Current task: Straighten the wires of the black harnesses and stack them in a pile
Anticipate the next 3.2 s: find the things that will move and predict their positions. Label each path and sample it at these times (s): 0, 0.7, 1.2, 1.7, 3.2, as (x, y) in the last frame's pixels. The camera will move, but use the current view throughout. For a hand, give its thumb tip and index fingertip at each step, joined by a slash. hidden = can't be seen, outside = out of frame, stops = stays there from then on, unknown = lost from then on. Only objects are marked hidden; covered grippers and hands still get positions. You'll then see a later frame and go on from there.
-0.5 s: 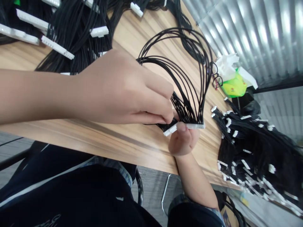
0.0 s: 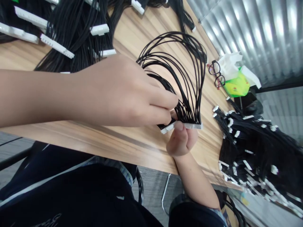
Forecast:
black wire harness with white connectors: (180, 85) (175, 82) (174, 80) (175, 79) (143, 124)
left hand: (163, 103)/(154, 112) (167, 97)/(143, 110) (166, 106)/(151, 106) (170, 81)/(148, 77) (172, 111)/(164, 111)
right hand: (176, 125)/(159, 129) (172, 118)/(158, 129) (172, 110)/(161, 123) (178, 105)/(169, 118) (165, 137)/(158, 147)

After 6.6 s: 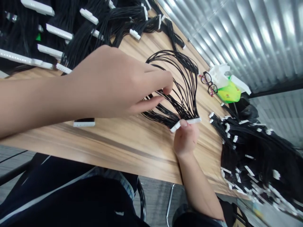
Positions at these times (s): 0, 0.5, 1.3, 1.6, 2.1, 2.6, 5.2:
black wire harness with white connectors: (176, 93) (150, 123) (148, 129) (148, 129) (167, 111) (186, 92) (178, 94)
left hand: (163, 93)/(155, 89) (173, 105)/(163, 108) (168, 117)/(168, 121) (168, 117)/(169, 121) unknown
right hand: (178, 120)/(167, 124) (173, 139)/(162, 148) (168, 142)/(162, 154) (168, 143)/(162, 152) unknown

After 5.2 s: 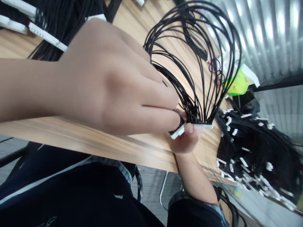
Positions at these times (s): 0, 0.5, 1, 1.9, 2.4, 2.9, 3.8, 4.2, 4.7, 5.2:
black wire harness with white connectors: (192, 73) (188, 75) (175, 79) (171, 74) (168, 72) (170, 73) (166, 75) (164, 77) (167, 80) (164, 79)

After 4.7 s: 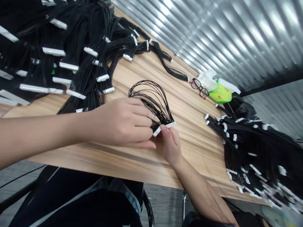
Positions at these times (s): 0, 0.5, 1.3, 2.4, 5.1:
left hand: (154, 144)/(136, 138) (155, 124)/(158, 121) (148, 124)/(159, 128) (150, 126)/(157, 125) (145, 117)/(148, 125)
right hand: (161, 122)/(155, 135) (165, 125)/(156, 136) (167, 129)/(154, 140) unknown

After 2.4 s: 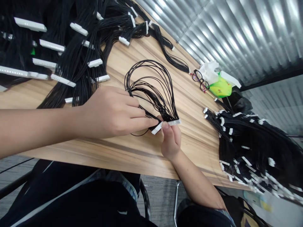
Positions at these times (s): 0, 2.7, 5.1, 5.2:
black wire harness with white connectors: (153, 96) (149, 97) (147, 124) (147, 125)
left hand: (148, 118)/(155, 117) (143, 109)/(145, 118) (153, 115)/(147, 115) (147, 113)/(142, 117)

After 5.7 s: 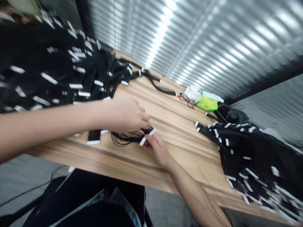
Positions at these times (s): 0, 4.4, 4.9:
black wire harness with white connectors: hidden (146, 125) (136, 112)
left hand: (142, 125)/(138, 126) (153, 132)/(156, 142) (145, 120)/(156, 119)
right hand: (143, 133)/(146, 145) (134, 145)/(133, 152) (139, 134)/(135, 140)

